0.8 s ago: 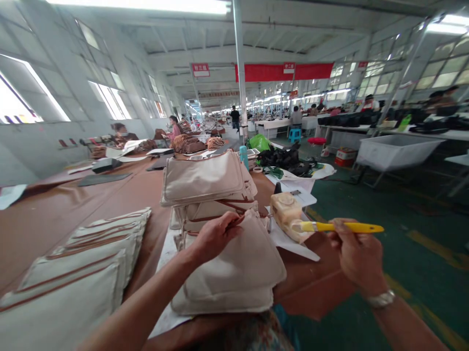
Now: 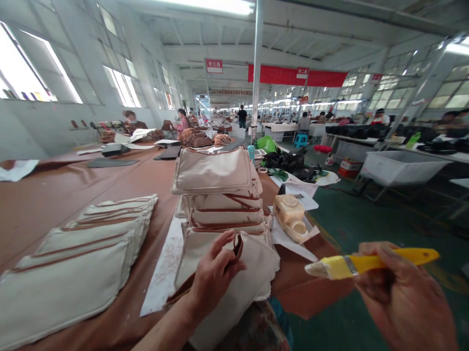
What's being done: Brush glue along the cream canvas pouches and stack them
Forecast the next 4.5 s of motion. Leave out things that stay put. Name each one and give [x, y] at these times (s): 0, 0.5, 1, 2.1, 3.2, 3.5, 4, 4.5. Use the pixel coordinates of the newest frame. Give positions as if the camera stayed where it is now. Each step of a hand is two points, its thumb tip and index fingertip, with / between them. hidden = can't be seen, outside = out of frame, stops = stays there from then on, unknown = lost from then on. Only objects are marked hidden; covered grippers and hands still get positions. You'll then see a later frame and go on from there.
yellow glue brush: [369, 262] [321, 260] [295, 249] [297, 239] [338, 275] hidden hidden hidden
cream canvas pouch: [231, 292] [239, 315] [241, 316] [246, 308] [222, 274] [247, 265] [204, 299] [217, 273]
left hand: [241, 263]/[234, 268] [244, 284]/[236, 288] [250, 278]/[245, 286] [260, 276]/[264, 279] [265, 302]/[271, 292] [285, 259]/[287, 261] [218, 264]/[218, 262] [237, 231]/[235, 230]
right hand: [373, 242]/[371, 252] [323, 245]/[325, 254] [297, 235]/[302, 245] [295, 226]/[299, 238] [340, 269]/[336, 278] unknown

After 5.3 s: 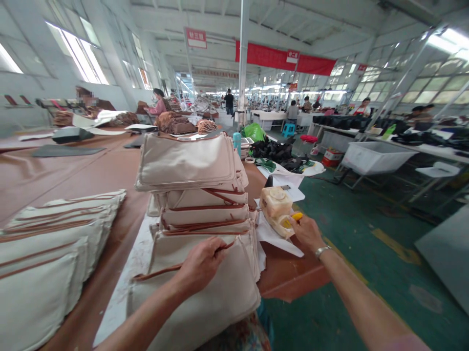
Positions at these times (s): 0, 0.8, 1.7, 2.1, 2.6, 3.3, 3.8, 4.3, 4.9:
yellow glue brush: [293, 218] [321, 235] [330, 255] [349, 294] [345, 288] [342, 284] [322, 263] [300, 265] [328, 285]
cream canvas pouch: [198, 297] [208, 322] [187, 329] outside hidden outside stops
cream canvas pouch: [180, 250] [180, 250] [180, 250] [180, 250] [180, 250] [207, 275] [210, 289] [211, 311] [217, 331]
left hand: [226, 250]/[223, 259] [234, 269]/[240, 270] [234, 313]/[246, 308] outside/[236, 333] outside [237, 245]/[234, 239] [243, 258]/[245, 260] [250, 286]/[252, 286] [248, 322]/[234, 318]
right hand: [291, 214]/[293, 219] [322, 229]/[318, 230] [330, 241]/[322, 247] [335, 285]/[329, 289] unknown

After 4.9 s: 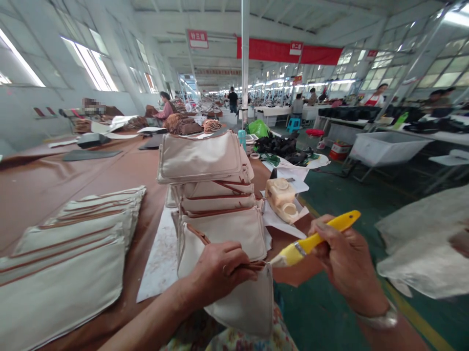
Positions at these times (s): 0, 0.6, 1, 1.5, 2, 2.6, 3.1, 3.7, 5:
yellow glue brush: [314, 241] [327, 204] [295, 204] [305, 210] [305, 214] [285, 226] [307, 247] [305, 275] hidden
cream canvas pouch: [231, 285] [246, 259] [215, 258] [216, 264] [224, 280] [237, 308] [226, 318] [218, 330] [26, 325]
left hand: [254, 272]/[244, 271] [264, 221]/[248, 232] [210, 194]/[205, 211] [226, 225]/[221, 228] [238, 240]/[240, 241] [247, 263]/[253, 261] [246, 277]/[242, 283] [245, 290]/[252, 288] [61, 291]/[47, 276]
right hand: [311, 224]/[309, 234] [325, 197]/[325, 205] [289, 200]/[294, 205] [300, 212]/[298, 212] [310, 205]/[308, 212] [293, 212]/[292, 224] [303, 231]/[301, 237] [301, 273]/[301, 281] unknown

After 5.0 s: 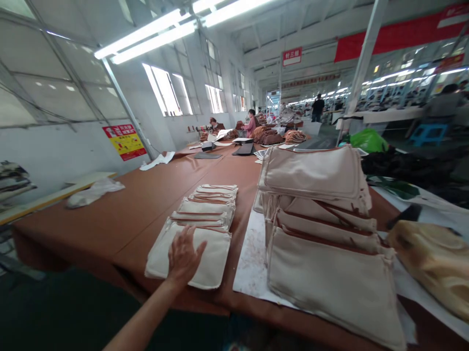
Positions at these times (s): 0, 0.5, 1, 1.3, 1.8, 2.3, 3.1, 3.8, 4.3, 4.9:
cream canvas pouch: [189, 255] [198, 232] [206, 211] stops
cream canvas pouch: [330, 286] [330, 286] [330, 286] [330, 286] [335, 274] [339, 276] [336, 282] [361, 310] [374, 338] hidden

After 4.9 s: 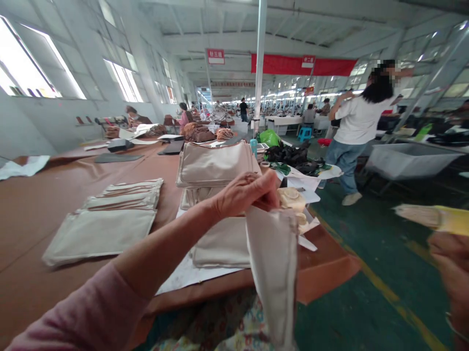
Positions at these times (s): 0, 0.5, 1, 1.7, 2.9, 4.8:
yellow glue brush: [333, 250] [339, 254] [315, 252] [294, 236] [268, 243] hidden
cream canvas pouch: [273, 268] [205, 272] [208, 271] [212, 273] [214, 286] [104, 242]
left hand: [275, 177]/[271, 215] [225, 235]/[220, 236] [230, 237]/[226, 238] [235, 238]/[234, 234] [242, 268]/[238, 269] [231, 223]/[233, 217]

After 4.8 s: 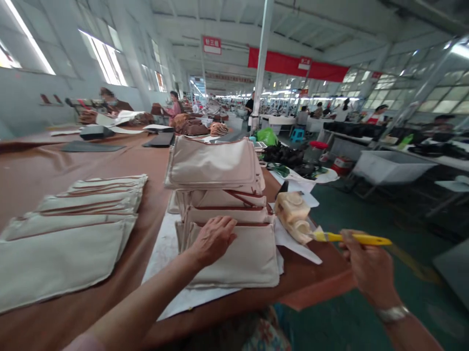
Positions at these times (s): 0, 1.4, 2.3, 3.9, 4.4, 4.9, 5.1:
yellow glue brush: hidden [344, 244] [348, 254] [397, 268] [314, 223] [334, 239] [330, 236]
cream canvas pouch: [234, 255] [243, 262] [251, 290] [222, 312] [230, 295] [236, 294] [241, 305]
left hand: [232, 235]/[234, 227] [264, 240]/[263, 244] [277, 282]/[275, 281] [227, 238]/[217, 242] [242, 253]/[236, 258] [259, 244]/[251, 249] [265, 251]/[260, 255]

